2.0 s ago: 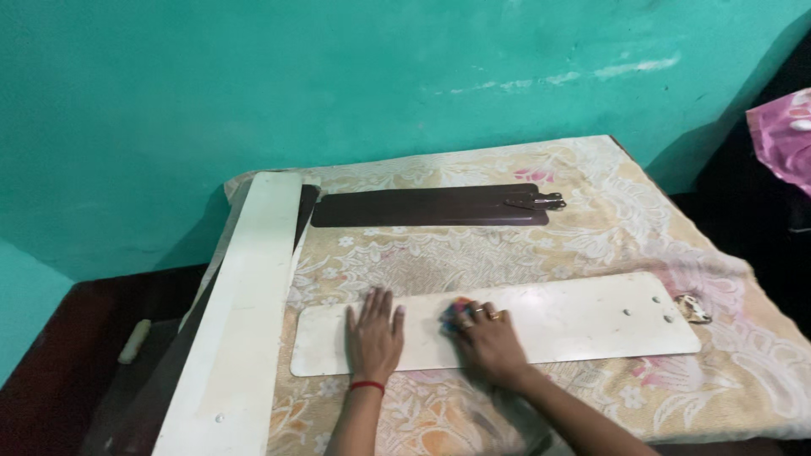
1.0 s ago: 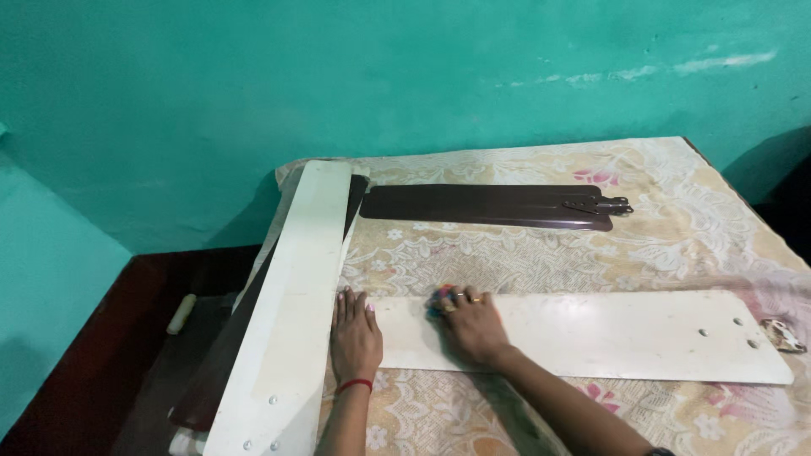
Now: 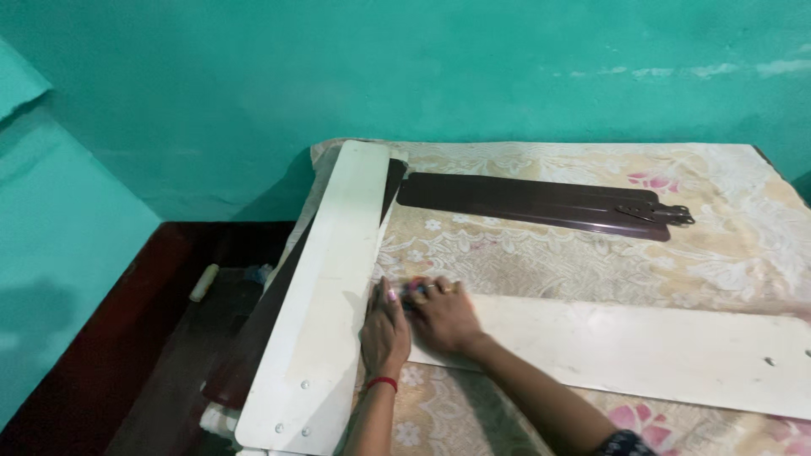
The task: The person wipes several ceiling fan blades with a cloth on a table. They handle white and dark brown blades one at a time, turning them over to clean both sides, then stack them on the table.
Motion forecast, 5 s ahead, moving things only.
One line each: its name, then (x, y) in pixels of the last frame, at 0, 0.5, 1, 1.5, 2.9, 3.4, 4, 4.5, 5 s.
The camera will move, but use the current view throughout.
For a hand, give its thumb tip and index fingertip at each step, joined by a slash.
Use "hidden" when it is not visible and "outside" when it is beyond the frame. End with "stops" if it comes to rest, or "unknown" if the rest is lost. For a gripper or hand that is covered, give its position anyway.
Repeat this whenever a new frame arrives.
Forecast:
white fan blade: (596, 347) (596, 347) (596, 347) (615, 337) (611, 316) (578, 300) (603, 303) (594, 301) (608, 304)
multicolored cloth: (413, 294) (534, 304) (740, 301) (692, 240) (758, 267) (718, 244) (515, 266) (432, 272) (402, 283)
left hand: (392, 293)/(383, 278) (427, 301)/(405, 277) (529, 324)/(492, 282) (541, 316)/(507, 280) (541, 308)/(514, 287) (418, 272)/(409, 292) (406, 274)/(418, 256) (395, 277)/(407, 250) (386, 294)/(349, 248)
right hand: (408, 317)/(413, 291) (531, 326)/(526, 301) (732, 312)/(731, 300) (691, 263)/(698, 231) (776, 265)/(768, 265) (731, 243)/(731, 247) (517, 270)/(523, 263) (434, 284)/(441, 272) (390, 295)/(394, 274)

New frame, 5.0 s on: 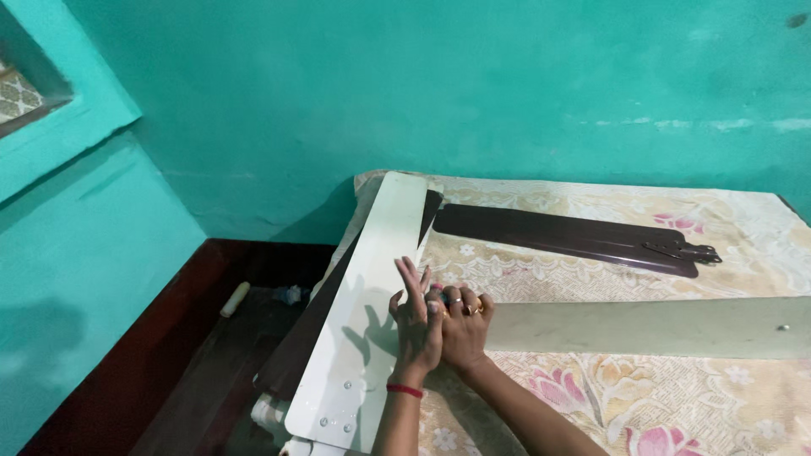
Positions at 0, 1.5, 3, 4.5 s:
white fan blade: (640, 327) (589, 318) (613, 335) (612, 338)
multicolored cloth: (441, 299) (633, 347) (620, 307) outside
left hand: (432, 303)/(397, 262) (541, 285)/(494, 304) (542, 309)/(517, 326) (658, 300)/(630, 323)
right hand: (429, 309)/(434, 290) (654, 360)/(635, 343) (617, 300)/(622, 306) outside

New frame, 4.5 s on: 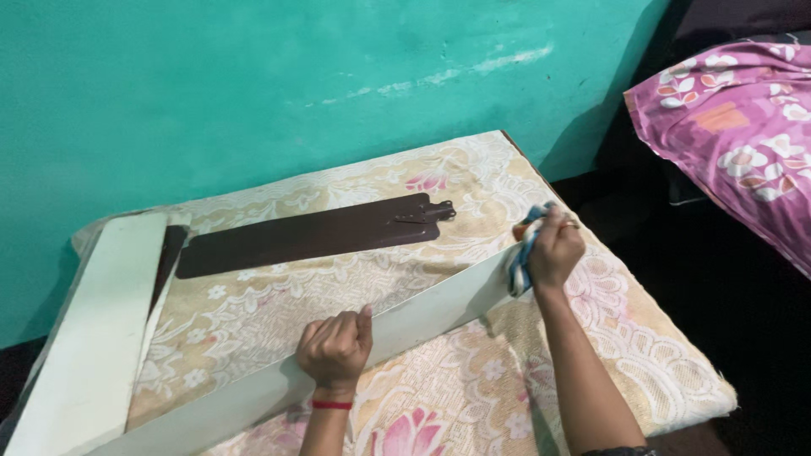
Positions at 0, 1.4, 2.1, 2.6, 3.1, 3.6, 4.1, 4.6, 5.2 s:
white fan blade: (336, 361) (382, 325) (394, 324) (345, 300) (144, 383) (82, 422) (103, 417) (86, 385) (86, 385)
multicolored cloth: (527, 247) (254, 326) (195, 391) outside outside outside (19, 399) (195, 303) (344, 252)
left hand: (366, 305)/(356, 333) (299, 356)/(289, 336) (236, 388)/(227, 370) outside outside outside (29, 403)/(8, 378) (174, 286)/(196, 270) (323, 276)/(306, 254)
right hand: (551, 209)/(532, 220) (310, 318)/(331, 329) (321, 351)/(338, 325) (339, 300)/(319, 306) (136, 400)/(94, 404) (101, 422)/(71, 428) (137, 406)/(114, 406) (201, 319)/(173, 260) (346, 242)/(348, 229)

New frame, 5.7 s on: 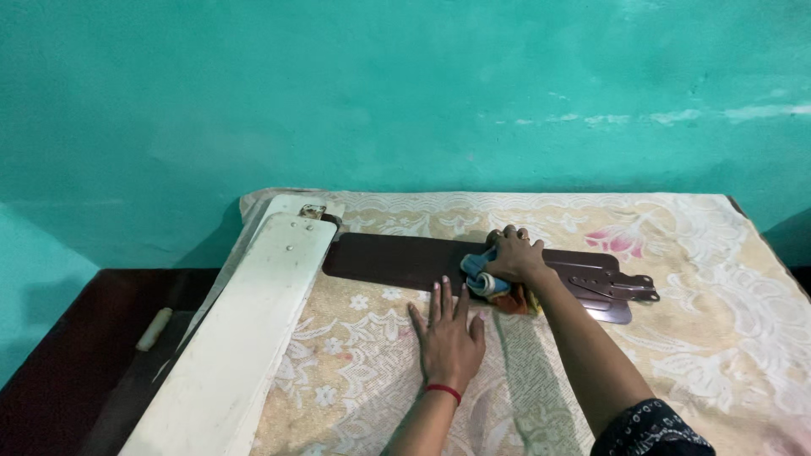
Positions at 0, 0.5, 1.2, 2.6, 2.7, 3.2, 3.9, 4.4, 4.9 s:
dark brown fan blade: (482, 271) (484, 272) (533, 304) outside outside (492, 451) outside (500, 446) (472, 447)
multicolored cloth: (492, 281) (491, 276) (540, 307) outside outside (514, 437) (545, 427) (662, 413) (687, 419)
left hand: (479, 316)/(461, 286) (480, 315)/(461, 289) (491, 341)/(456, 299) (479, 423)/(468, 398) (488, 435)/(469, 394) (474, 419)/(469, 403) (481, 433)/(464, 418) (498, 430)/(479, 383) (595, 437)/(572, 407)
right hand: (485, 270)/(495, 241) (481, 261)/(493, 232) (546, 283)/(536, 255) outside outside outside/(492, 418) (530, 443)/(532, 406) (624, 423)/(629, 399) (659, 427)/(669, 407)

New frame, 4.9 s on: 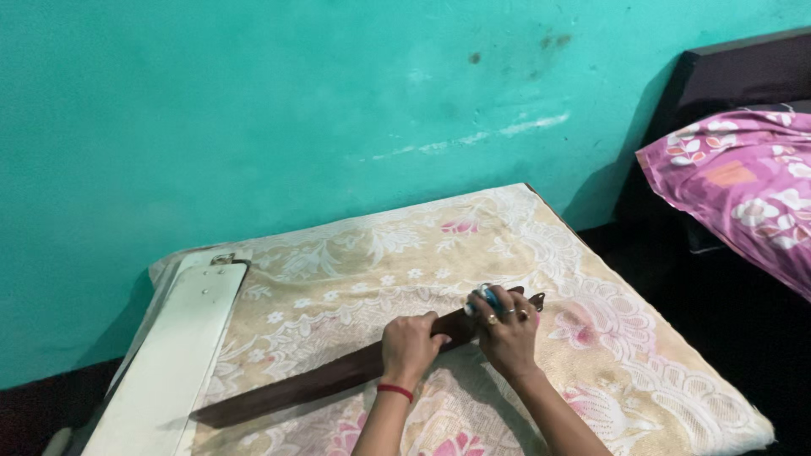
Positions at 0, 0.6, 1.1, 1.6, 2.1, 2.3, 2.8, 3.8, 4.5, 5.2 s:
dark brown fan blade: (367, 362) (366, 362) (371, 362) (373, 361) (370, 360) (373, 359) (382, 359) (383, 360) (386, 357) (378, 361)
multicolored cloth: (487, 301) (533, 302) (552, 295) (549, 291) (506, 289) (474, 301) (463, 303) (392, 326) (336, 363) (285, 386)
left hand: (451, 340)/(434, 328) (449, 338)/(435, 318) (455, 339)/(440, 319) (455, 338)/(440, 317) (453, 335)/(439, 317) (445, 335)/(437, 319) (433, 342)/(421, 320) (406, 319)/(391, 312) (379, 347)/(372, 330) (330, 367)/(320, 353)
right hand: (478, 314)/(474, 297) (520, 309)/(523, 288) (554, 296)/(542, 278) (541, 300)/(535, 282) (497, 308)/(491, 281) (456, 322)/(459, 297) (469, 293)/(464, 269) (435, 323)/(443, 324) (440, 331)/(437, 317) (363, 371)/(366, 345)

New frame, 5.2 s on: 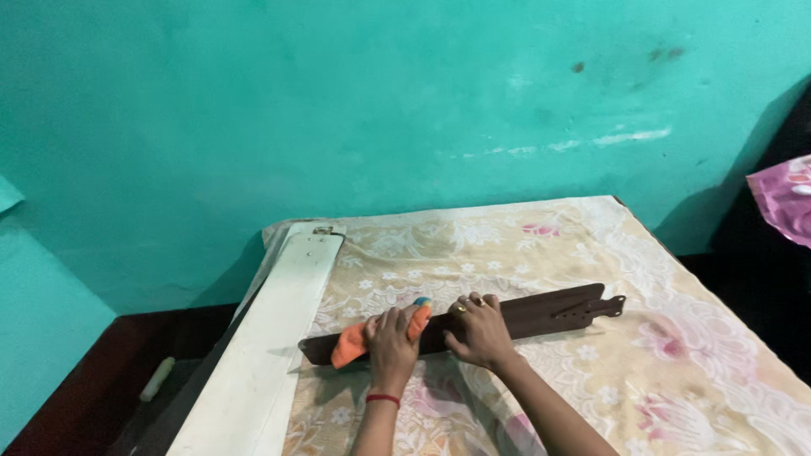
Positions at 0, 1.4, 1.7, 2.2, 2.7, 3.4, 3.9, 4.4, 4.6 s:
dark brown fan blade: (461, 327) (478, 346) (481, 342) (475, 341) (468, 344) (479, 341) stops
multicolored cloth: (380, 332) (462, 337) (512, 342) (499, 346) (506, 342) (474, 332) (528, 326) (550, 327) (567, 324)
left hand: (419, 324)/(411, 310) (432, 304)/(450, 299) (458, 320)/(449, 308) (465, 358)/(438, 319) (463, 358)/(439, 313) (452, 337)/(456, 327) (490, 339)/(482, 314) (515, 335)/(513, 321) (521, 336)/(513, 320)
right hand: (447, 333)/(452, 310) (466, 357)/(472, 280) (496, 339)/(492, 305) (495, 348)/(501, 317) (501, 348)/(501, 313) (467, 333)/(469, 310) (524, 326)/(527, 305) (547, 318)/(546, 299) (564, 318)/(564, 297)

